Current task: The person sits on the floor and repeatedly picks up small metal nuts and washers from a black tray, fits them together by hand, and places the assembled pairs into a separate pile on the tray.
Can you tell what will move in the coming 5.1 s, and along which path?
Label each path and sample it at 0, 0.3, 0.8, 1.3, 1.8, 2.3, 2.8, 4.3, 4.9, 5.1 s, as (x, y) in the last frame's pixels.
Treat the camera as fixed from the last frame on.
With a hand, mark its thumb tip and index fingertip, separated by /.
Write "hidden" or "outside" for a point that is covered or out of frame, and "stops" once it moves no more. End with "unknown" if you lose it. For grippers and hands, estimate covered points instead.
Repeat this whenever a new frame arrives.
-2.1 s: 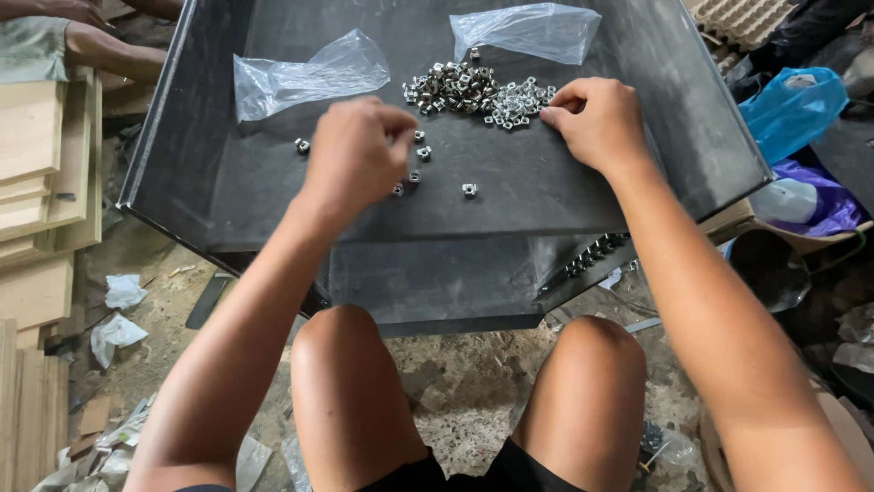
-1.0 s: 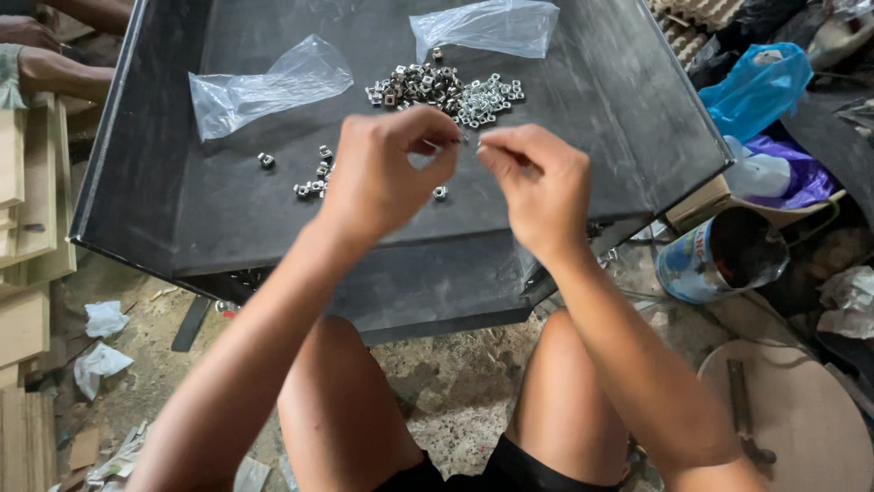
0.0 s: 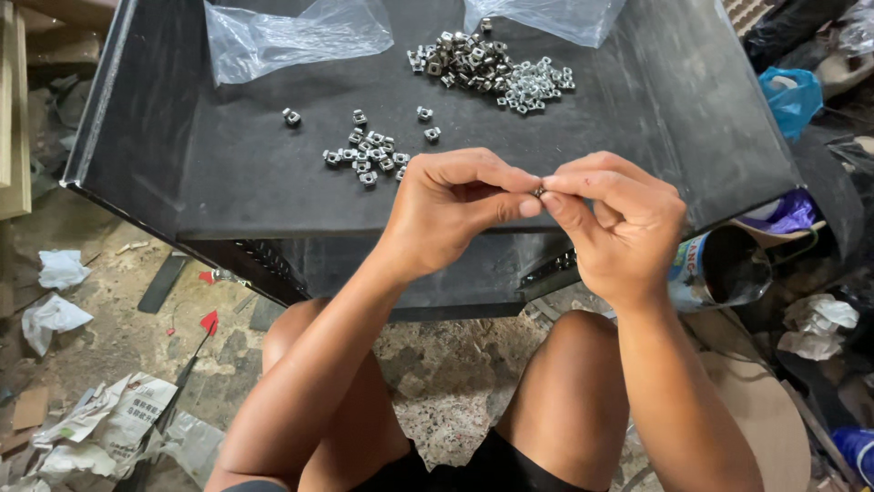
small metal cage nut: (539, 191) (553, 198) (561, 203) (554, 214) hidden hidden hidden (290, 167) stops
left hand: (544, 209)/(538, 178) (551, 221)/(546, 190) (551, 215)/(549, 193) (549, 221)/(545, 191) (397, 170)/(405, 159) (290, 167)/(282, 128) (438, 68)/(424, 62) (516, 194)/(519, 161) (514, 192)/(503, 172) (512, 193)/(503, 178)
right hand: (544, 184)/(546, 191) (542, 203)/(557, 179) (554, 205)/(564, 199) (558, 203)/(558, 203) (588, 142)/(586, 138) (538, 109)/(540, 106) (550, 108)/(552, 109) (537, 191)/(542, 188) (527, 197)/(533, 193) (535, 198)/(538, 193)

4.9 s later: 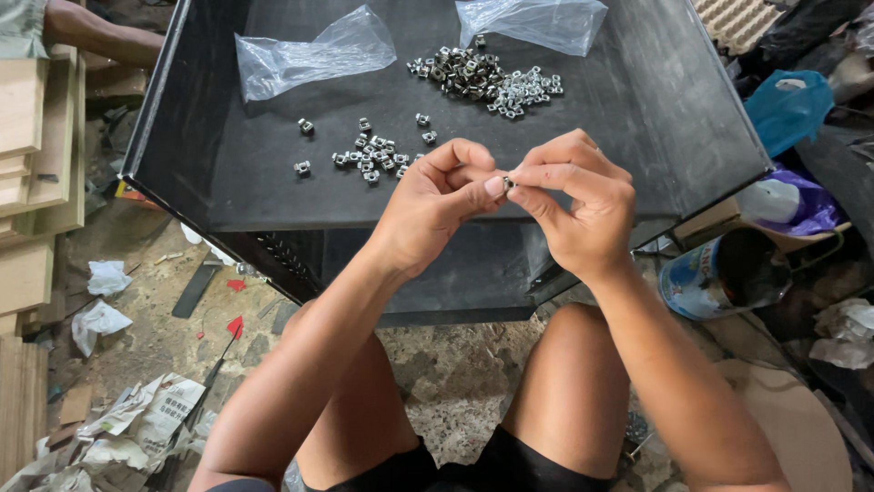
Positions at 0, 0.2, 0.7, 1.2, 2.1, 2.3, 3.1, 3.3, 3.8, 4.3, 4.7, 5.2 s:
small metal cage nut: hidden hidden hidden hidden hidden hidden (472, 114) (486, 135) (501, 165) (497, 182) (492, 181) (498, 178)
left hand: (499, 183)/(491, 166) (499, 185)/(492, 172) (508, 197)/(513, 180) (494, 188)/(494, 169) (448, 83)/(451, 84) (428, 74)/(443, 61) (468, 116)/(470, 116) (480, 144)/(488, 127) (494, 172)/(505, 158) (487, 189)/(491, 182) (482, 187)/(491, 177) (484, 182)/(492, 175)
right hand: (504, 182)/(510, 179) (510, 182)/(515, 180) (512, 191)/(513, 189) (498, 188)/(502, 184) (517, 118)/(530, 115) (507, 115)/(523, 111) (517, 118)/(516, 120) (523, 126)/(528, 116) (507, 167)/(508, 156) (494, 178)/(496, 163) (493, 178)/(494, 171) (497, 175)/(500, 165)

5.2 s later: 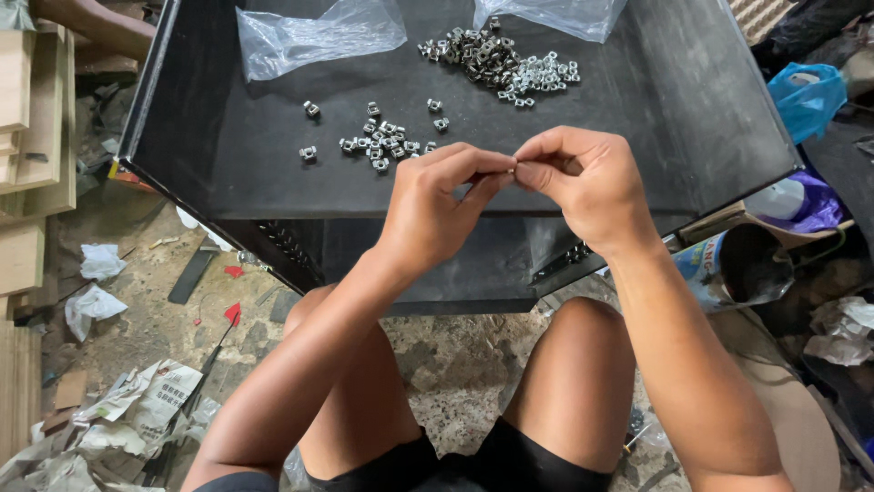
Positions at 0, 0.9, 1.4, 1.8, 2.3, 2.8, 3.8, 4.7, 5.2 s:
small metal cage nut: (513, 168) (544, 141) stops
small metal cage nut: hidden hidden hidden hidden hidden (478, 51) (578, 137) (561, 164) (541, 171)
left hand: (502, 172)/(511, 166) (473, 83)/(484, 85) (479, 63)/(476, 82) (498, 45)/(500, 43) (476, 39)/(476, 56) (485, 61)/(489, 48) (566, 140)/(566, 146) (548, 177)/(551, 177) (529, 177)/(536, 172)
right hand: (514, 165)/(517, 155) (519, 107)/(533, 99) (545, 93)/(539, 97) (549, 92)/(545, 93) (549, 95)/(543, 98) (552, 91)/(547, 91) (576, 134)/(585, 134) (562, 161)/(570, 159) (543, 168)/(546, 157)

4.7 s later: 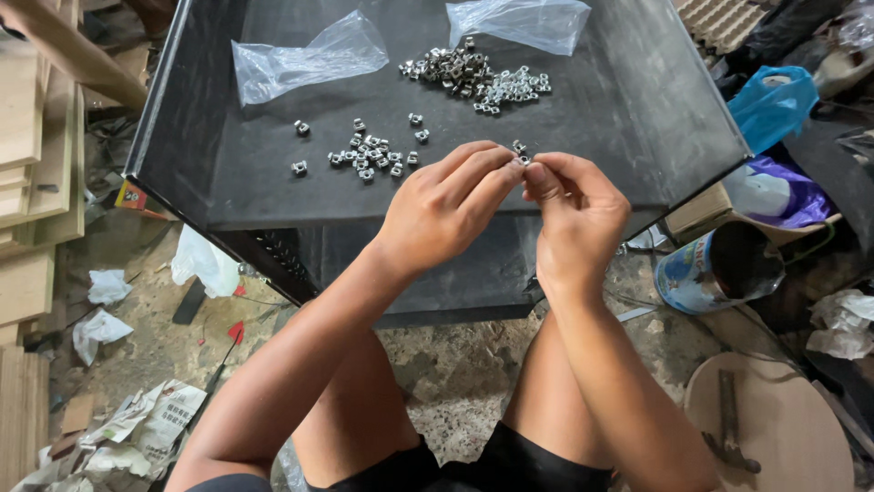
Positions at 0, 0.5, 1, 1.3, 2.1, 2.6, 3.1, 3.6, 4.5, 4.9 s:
small metal cage nut: hidden hidden hidden hidden hidden (488, 112) (496, 133) (485, 148) (492, 165) (498, 172)
left hand: (509, 172)/(514, 173) (498, 176)/(503, 171) (456, 138)/(461, 117) (450, 95)/(454, 84) (463, 84)/(463, 91) (484, 123)/(493, 105) (484, 140)/(498, 127) (473, 150)/(485, 142) (485, 172)/(495, 155) (494, 184)/(494, 164)
right hand: (530, 161)/(538, 160) (515, 169)/(518, 160) (536, 150)/(532, 141) (542, 116)/(539, 110) (498, 117)/(499, 117) (505, 105)/(502, 97) (496, 131)/(499, 119) (484, 141)/(481, 148) (496, 159)/(499, 156) (502, 172)/(506, 165)

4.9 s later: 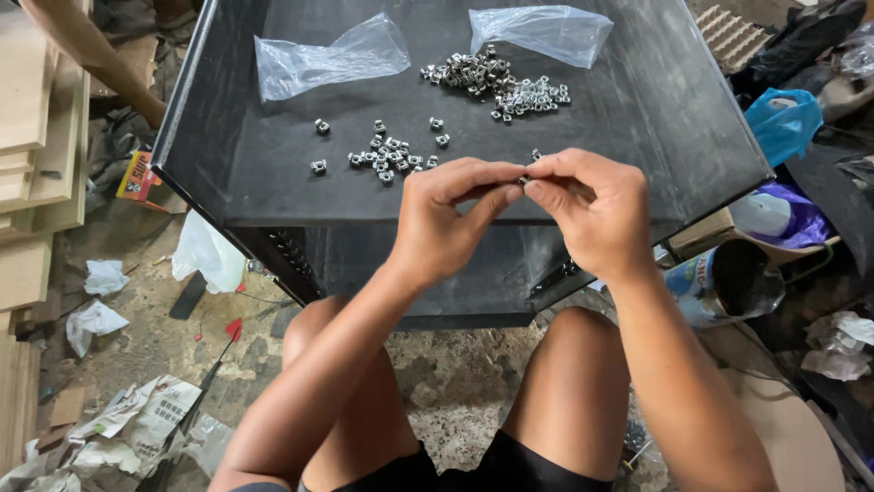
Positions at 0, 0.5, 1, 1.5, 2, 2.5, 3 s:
small metal cage nut: (523, 179) (544, 195) (454, 142) (475, 151) stops
small metal cage nut: hidden hidden hidden hidden (449, 69) (424, 111) (426, 118)
left hand: (521, 191)/(522, 171) (533, 205)/(544, 197) (398, 135)/(393, 118) (378, 127)/(383, 120) (361, 132)/(371, 131) (415, 137)/(404, 107) (415, 128)/(430, 109)
right hand: (527, 180)/(531, 173) (540, 186)/(543, 189) (462, 138)/(455, 144) (481, 79)/(477, 81) (458, 73)/(468, 80) (443, 114)/(431, 110) (512, 117)/(518, 109)

